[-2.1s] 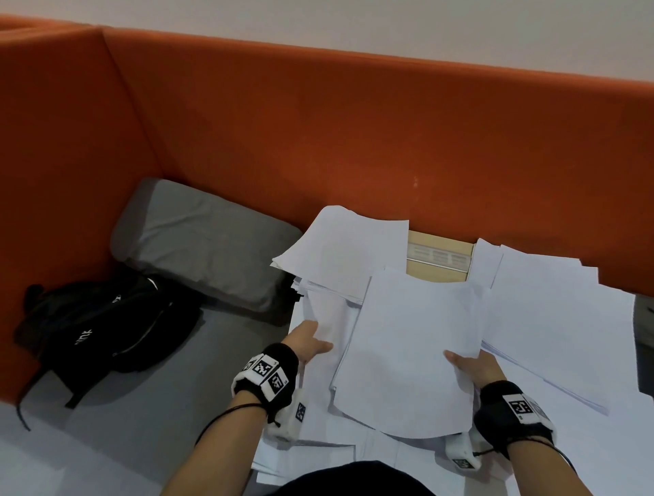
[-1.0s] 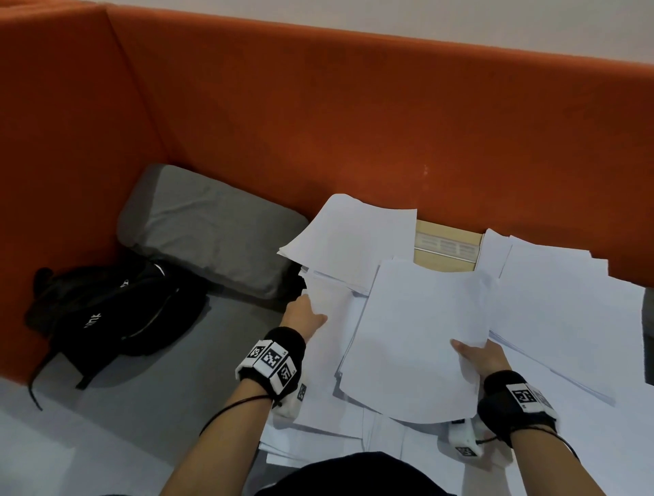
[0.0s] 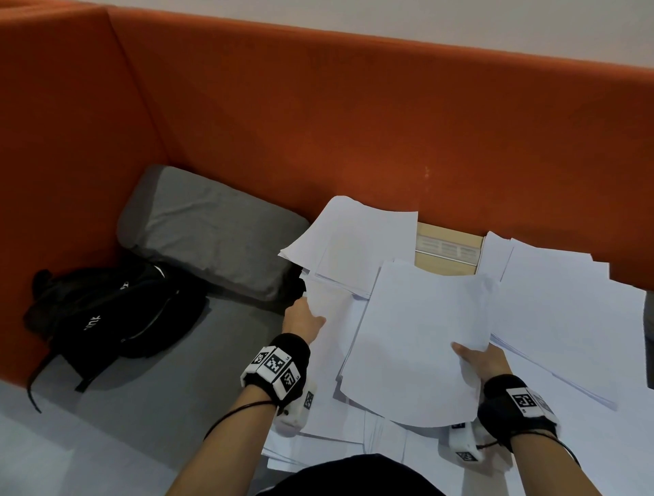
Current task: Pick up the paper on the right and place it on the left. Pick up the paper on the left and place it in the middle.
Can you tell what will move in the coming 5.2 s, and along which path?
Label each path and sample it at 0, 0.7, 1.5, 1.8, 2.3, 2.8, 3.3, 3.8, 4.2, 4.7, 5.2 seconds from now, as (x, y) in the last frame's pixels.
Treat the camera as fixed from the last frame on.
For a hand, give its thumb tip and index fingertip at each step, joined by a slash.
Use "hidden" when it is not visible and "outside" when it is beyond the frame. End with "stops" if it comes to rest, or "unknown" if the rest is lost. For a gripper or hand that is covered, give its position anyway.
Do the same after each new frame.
stack of white paper: (420, 343) (424, 343) (448, 350) (442, 353) (421, 352) (414, 355) (415, 356) (415, 357) (417, 358) (422, 357) (424, 359)
white paper sheet: (329, 353) (344, 318) (376, 352) (385, 353) (406, 353) hidden hidden hidden hidden hidden hidden
left hand: (321, 317)/(312, 309) (336, 282)/(332, 254) (329, 334)/(328, 317) (337, 321)/(341, 303) (351, 316)/(363, 299) (361, 300)/(370, 289) (362, 300)/(372, 293) (366, 298)/(372, 291) (369, 305)/(369, 286) (380, 296)/(390, 301) (384, 300)/(378, 290)
right hand: (451, 347)/(464, 349) (452, 347)/(462, 346) (453, 345)/(461, 346) (452, 348)/(463, 344) (464, 341)/(468, 346) stops

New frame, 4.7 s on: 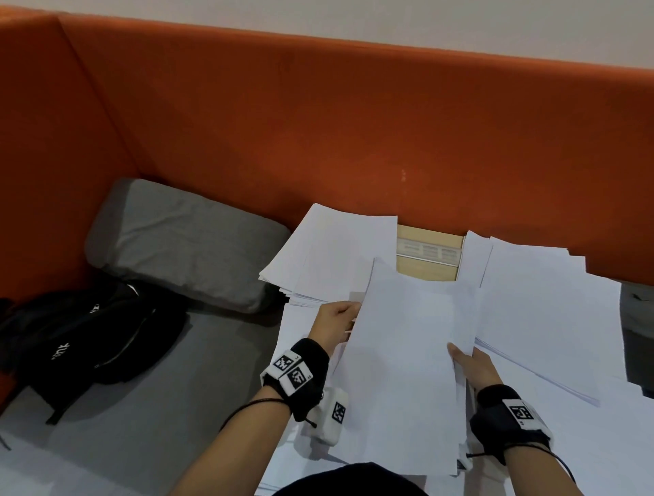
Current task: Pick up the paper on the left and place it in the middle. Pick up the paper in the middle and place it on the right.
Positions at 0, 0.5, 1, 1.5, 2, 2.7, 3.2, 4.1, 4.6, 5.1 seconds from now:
stack of white paper: (407, 366) (408, 368) (401, 372) (401, 361) (467, 234) (442, 306) (443, 301) (410, 339) stops
left hand: (360, 307)/(370, 311) (365, 310)/(359, 299) (412, 357)/(407, 337) (351, 298)/(345, 297) (385, 248)/(374, 232) (380, 248)/(379, 238) (316, 323)/(308, 311) (291, 327)/(294, 307) (299, 336)/(287, 319) (303, 335)/(290, 315)
right hand: (448, 346)/(451, 347) (449, 346)/(452, 349) (444, 348)/(443, 352) (432, 347)/(437, 332) (514, 264)/(526, 254) (495, 298)/(493, 274) (473, 320)/(475, 323) (449, 345)/(456, 347) stops

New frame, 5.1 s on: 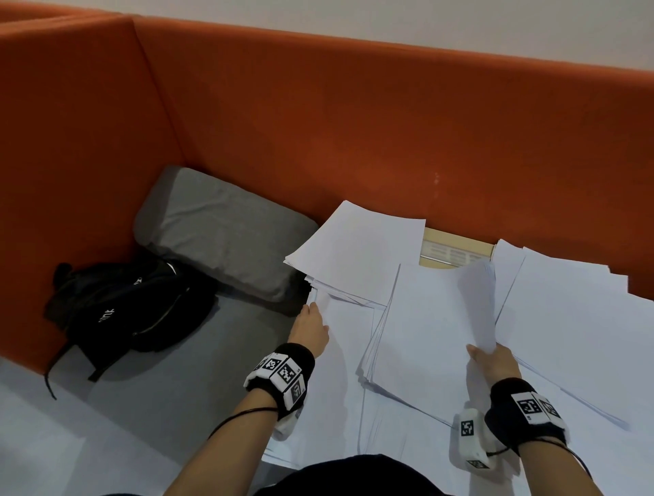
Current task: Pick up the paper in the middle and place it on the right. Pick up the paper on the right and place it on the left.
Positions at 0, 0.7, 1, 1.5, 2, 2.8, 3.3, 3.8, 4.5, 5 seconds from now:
stack of white paper: (430, 341) (431, 339) (430, 339) (432, 339) (432, 340) (432, 341) (431, 340) (470, 346) (418, 355) (420, 354)
white paper sheet: (335, 378) (332, 374) (329, 370) (333, 377) (332, 382) (330, 378) (325, 372) (410, 273) hidden hidden
left hand: (324, 322)/(313, 303) (327, 317)/(324, 322) (315, 320)/(322, 300) (320, 320)/(318, 285) (321, 325)/(312, 296) (317, 324)/(307, 295) (317, 339)/(324, 325) (345, 240)/(355, 218) (350, 330)/(351, 310) (320, 331)/(294, 321)
right hand: (469, 348)/(476, 351) (468, 348)/(475, 353) (468, 349)/(476, 353) (468, 350)/(477, 352) (469, 350)/(479, 353) (465, 350)/(475, 355) (467, 352)/(475, 352) (452, 365)/(451, 361) (467, 359)/(469, 352) (466, 355)/(472, 347)

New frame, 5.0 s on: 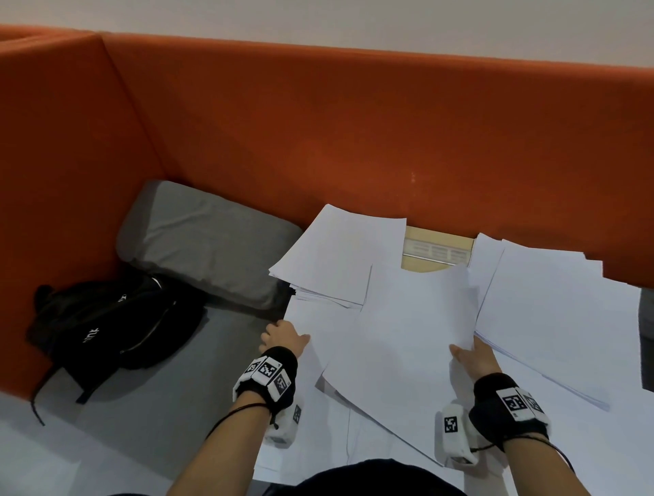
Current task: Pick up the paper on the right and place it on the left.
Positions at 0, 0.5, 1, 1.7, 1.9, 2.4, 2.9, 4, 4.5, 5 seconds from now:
stack of white paper: (407, 351) (406, 351) (404, 351) (401, 427) (466, 348) (419, 317) (424, 291) (401, 353) (403, 351) (461, 332)
white paper sheet: (315, 389) (313, 386) (312, 385) (418, 313) (397, 360) hidden hidden hidden hidden hidden
white paper sheet: hidden hidden hidden hidden hidden hidden (328, 411) (328, 411) (315, 379) (407, 305)
left hand: (307, 335)/(281, 328) (292, 323)/(289, 302) (297, 332)/(326, 302) (364, 254)/(366, 221) (357, 303)/(366, 281) (392, 296)/(355, 266) (383, 252)/(377, 235) (299, 333)/(296, 325) (304, 299)/(308, 295) (339, 252)/(343, 248)
right hand: (450, 349)/(457, 341) (450, 348)/(457, 341) (451, 346)/(456, 338) (453, 345)/(447, 344) (450, 338)/(448, 344) (469, 319)/(465, 304) (452, 281)/(457, 277) (446, 344)/(452, 346) (448, 344)/(452, 346) (453, 356)/(452, 352)

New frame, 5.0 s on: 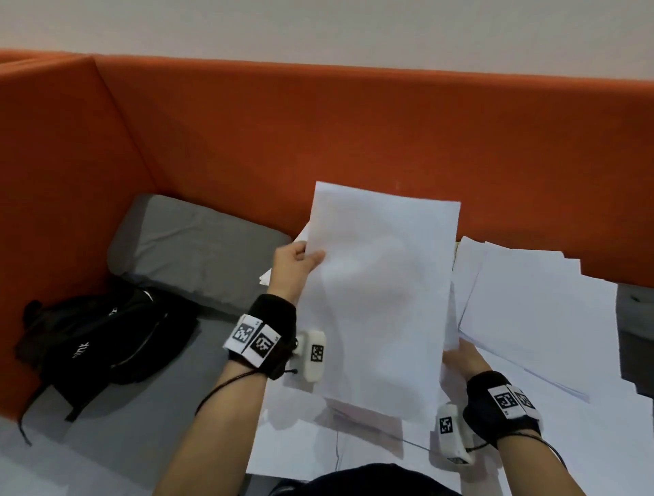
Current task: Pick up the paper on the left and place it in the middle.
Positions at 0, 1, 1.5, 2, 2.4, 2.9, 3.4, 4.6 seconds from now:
stack of white paper: (448, 332) (399, 367) (400, 360) (403, 346) (417, 284) (413, 288) (405, 294) (391, 361)
white paper sheet: (380, 299) (389, 373) (389, 367) hidden hidden hidden hidden hidden
left hand: (324, 256)/(327, 252) (356, 341)/(338, 313) (342, 335)/(349, 339) (376, 329)/(370, 306) (369, 284)/(364, 264) (376, 269)/(365, 253) (368, 248)/(348, 233) (305, 327)/(291, 314)
right hand: (440, 356)/(439, 352) (442, 351)/(439, 353) (438, 349)/(437, 352) (440, 333)/(444, 341) (457, 298)/(455, 287) (431, 293)/(438, 287) (450, 279)/(459, 265) (439, 345)/(443, 339)

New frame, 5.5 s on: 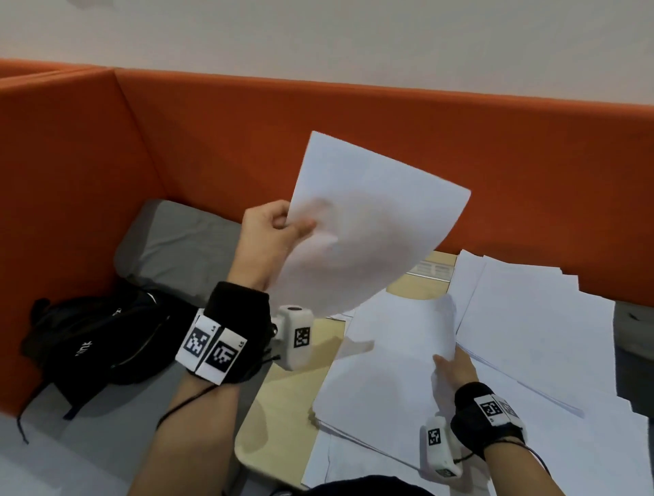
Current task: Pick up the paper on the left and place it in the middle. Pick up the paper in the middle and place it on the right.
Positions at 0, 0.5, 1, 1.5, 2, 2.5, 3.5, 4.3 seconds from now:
stack of white paper: (388, 370) (413, 377) (401, 378) (397, 373) (434, 244) (408, 294) (403, 301) (390, 302)
white paper sheet: (363, 225) (391, 363) (397, 366) hidden hidden hidden hidden hidden
left hand: (314, 222)/(315, 215) (341, 316)/(341, 308) (363, 340)/(351, 309) (372, 361)/(364, 321) (384, 244)/(386, 236) (368, 236)/(371, 229) (367, 254)/(356, 240) (358, 272)/(350, 263)
right hand: (434, 359)/(436, 352) (435, 352)/(437, 351) (448, 341)/(446, 346) (439, 363)/(441, 348) (475, 262)/(474, 249) (478, 252)/(466, 249) (446, 286)/(456, 269) (409, 298)/(421, 288)

